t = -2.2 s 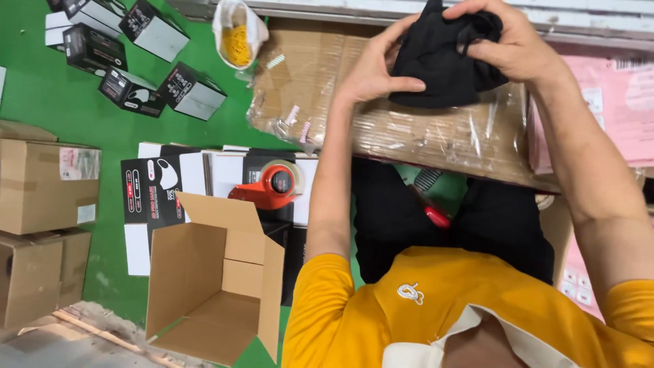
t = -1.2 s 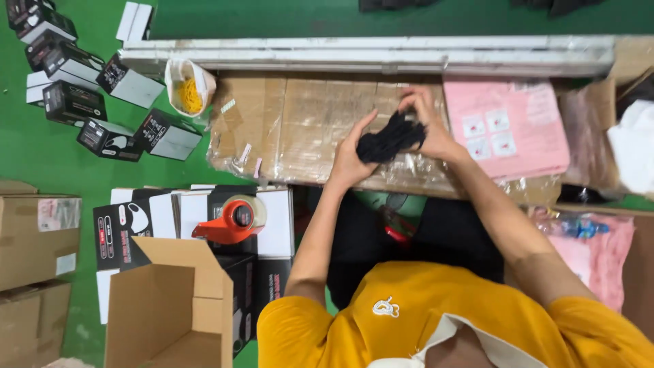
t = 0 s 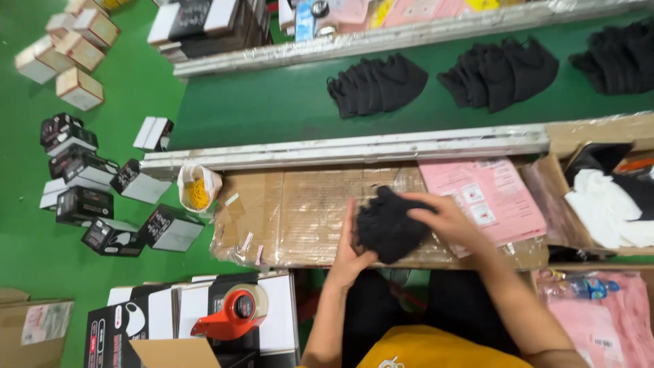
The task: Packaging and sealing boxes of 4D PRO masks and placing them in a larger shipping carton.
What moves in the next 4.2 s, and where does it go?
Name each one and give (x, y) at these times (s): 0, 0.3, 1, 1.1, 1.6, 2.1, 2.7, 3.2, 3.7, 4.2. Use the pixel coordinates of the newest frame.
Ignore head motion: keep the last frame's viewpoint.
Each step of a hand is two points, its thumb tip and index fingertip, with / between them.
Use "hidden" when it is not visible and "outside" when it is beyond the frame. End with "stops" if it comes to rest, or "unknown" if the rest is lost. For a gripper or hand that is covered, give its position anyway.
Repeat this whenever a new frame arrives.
stack of black masks: (391, 225) (404, 215) (395, 228) (392, 224) (405, 250) (616, 278) (579, 263) (561, 229) (494, 230) (490, 236)
pink mask pouch: (483, 200) (483, 200) (483, 200) (483, 200) (483, 200) (483, 200) (483, 200) (487, 205) (470, 211) (472, 238)
left hand: (378, 241)/(341, 199) (330, 235)/(347, 220) (412, 263)/(360, 207) (403, 240)/(381, 213) (403, 253)/(398, 224) (524, 258)/(524, 246) (528, 234)/(523, 229) (487, 215)/(484, 206) (493, 228)/(465, 179) (474, 258)/(473, 227)
right hand: (411, 214)/(401, 196) (420, 231)/(413, 219) (411, 222)/(441, 186) (414, 218)/(442, 181) (402, 235)/(407, 207) (616, 278)/(636, 267) (551, 274)/(571, 250) (540, 247)/(567, 215) (505, 235)/(506, 213) (499, 258)/(489, 225)

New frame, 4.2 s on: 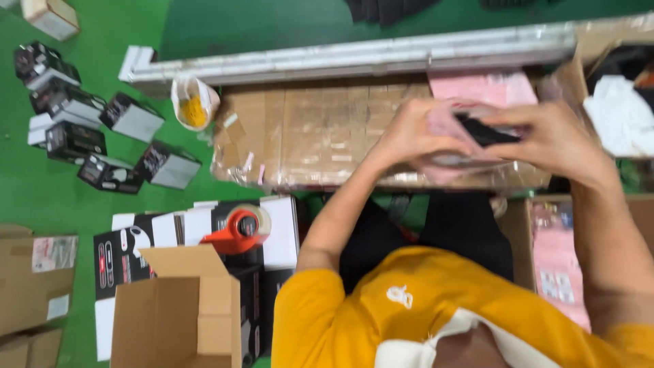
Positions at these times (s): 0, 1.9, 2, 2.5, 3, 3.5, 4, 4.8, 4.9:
stack of black masks: (388, 9) outside (376, 8) (372, 145) (379, 154) (485, 194) (382, 139) (559, 150) (612, 163)
pink mask pouch: (465, 138) (256, 129) (263, 142) stops
left hand: (465, 151)/(468, 119) (262, 106)/(230, 89) (302, 102)/(240, 63) (378, 168)/(340, 111) (379, 163)/(346, 121) (324, 170)/(323, 147) (383, 164)/(374, 134) (487, 127)/(479, 106) (520, 150)/(521, 139)
right hand: (490, 152)/(485, 118) (366, 0)/outside (382, 12)/(388, 4) (390, 172)/(385, 99) (379, 163)/(381, 140) (432, 151)/(428, 139) (396, 128)/(402, 113) (536, 163)/(534, 160) (619, 164)/(621, 153)

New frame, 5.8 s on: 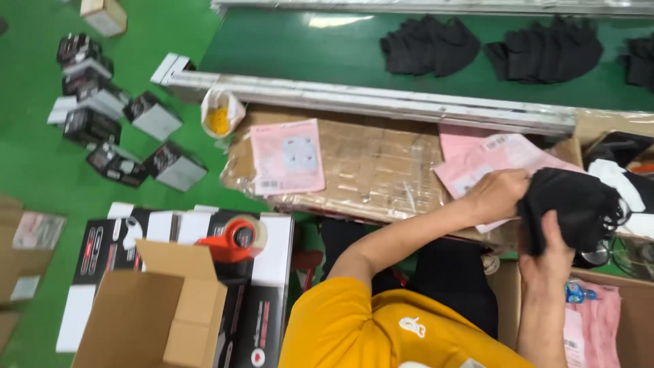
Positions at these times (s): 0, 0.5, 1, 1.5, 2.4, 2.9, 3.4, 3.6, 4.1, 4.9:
stack of black masks: (572, 210) (544, 184) (495, 163) (503, 177) hidden hidden hidden hidden hidden hidden
stack of black masks: (545, 53) (545, 53) (545, 53) (545, 53) (545, 53) (545, 53) (487, 47) (415, 130) (386, 164) (527, 203)
pink mask pouch: (490, 172) (502, 139) (468, 164) (467, 192) (453, 181) (269, 150) (303, 144) stops
left hand: (524, 195)/(523, 185) (492, 157)/(488, 152) (488, 161)/(476, 108) (476, 201)/(485, 160) (454, 177)/(446, 172) (279, 122)/(277, 132) (341, 114)/(309, 85) (404, 144)/(374, 70) (388, 186)/(366, 130) (474, 192)/(472, 168)
right hand: (552, 215)/(560, 203) (528, 192)/(565, 164) (501, 178)/(514, 164) (505, 201)/(498, 177) (476, 178)/(492, 182) (417, 102)/(457, 53) (481, 59)/(484, 41) (435, 127)/(422, 107) (386, 186)/(395, 138) (510, 207)/(529, 195)

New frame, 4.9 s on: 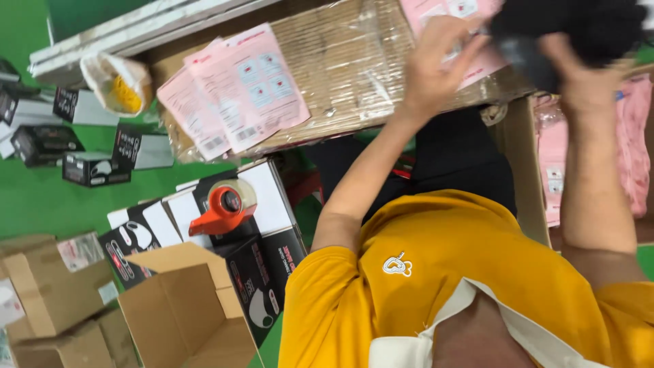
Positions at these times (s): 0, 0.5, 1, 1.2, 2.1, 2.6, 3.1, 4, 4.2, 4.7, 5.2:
stack of black masks: (567, 33) (584, 43) (580, 30) (584, 49) hidden hidden hidden hidden hidden hidden hidden
pink mask pouch: (455, 31) (489, 28) (556, 8) (556, 77) (472, 63) (428, 65) (267, 72) (275, 77) stops
left hand: (490, 55)/(482, 21) (542, 32)/(546, 19) (558, 23)/outside (571, 66)/outside (479, 48)/(481, 33) (444, 39)/(440, 20) (206, 63)/(196, 74) (387, 88)/(316, 25) (394, 86)/(316, 31) (390, 90)/(325, 28) (361, 74)/(303, 34)
right hand: (545, 52)/(571, 21) (567, 58)/(575, 41) (580, 51)/outside (574, 69)/(562, 45) (503, 44)/(512, 29) (463, 32)/(483, 25) outside (392, 82)/(379, 7) (386, 87)/(377, 26) (385, 78)/(382, 29) (392, 62)/(388, 32)

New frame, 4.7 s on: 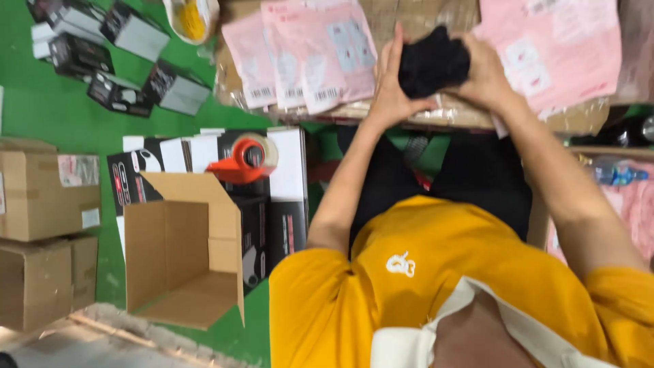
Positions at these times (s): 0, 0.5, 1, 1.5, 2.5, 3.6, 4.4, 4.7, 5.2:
stack of black masks: (434, 63) (433, 56) (458, 62) (428, 76) outside (612, 75) hidden hidden hidden
pink mask pouch: (552, 56) (552, 56) (552, 56) (552, 56) (536, 73) (564, 95) (529, 78) (408, 43) (334, 47)
left hand: (439, 98)/(399, 21) (421, 72)/(377, 22) (380, 76)/(405, 53) (428, 90)/(418, 59) (554, 104)/(562, 99) (578, 91)/(595, 35) (544, 39)/(538, 44) (382, 22)/outside (323, 72)/(295, 44)
right hand: (436, 86)/(447, 39) (451, 71)/(455, 42) (494, 47)/(491, 25) (441, 79)/(461, 21) outside (615, 107)/(622, 69) (603, 56)/(609, 52) (404, 73)/(459, 0) (341, 28)/outside

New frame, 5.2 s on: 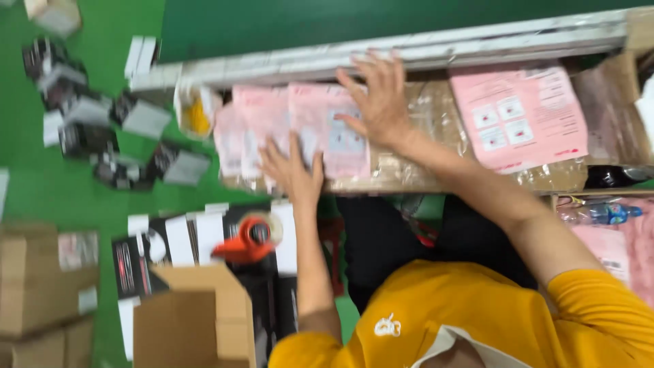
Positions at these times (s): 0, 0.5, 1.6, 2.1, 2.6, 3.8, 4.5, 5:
stack of black masks: hidden hidden (436, 155) outside (616, 155) hidden hidden hidden
pink mask pouch: (519, 116) (519, 116) (519, 116) (519, 116) (534, 134) (558, 170) (486, 171) (477, 169)
left hand: (321, 153)/(293, 132) (390, 124)/(358, 91) (437, 170)/(419, 117) (558, 163)/(568, 148) (563, 139)/(566, 130) (556, 152)/(555, 134) (503, 151)/(504, 141) (479, 152)/(481, 141)
right hand: (336, 118)/(341, 72) outside (426, 162)/(445, 114) (631, 185)/(653, 173) (599, 167)/(620, 145) (590, 141)/(595, 131) (515, 147)/(531, 147) (494, 151)/(501, 141)

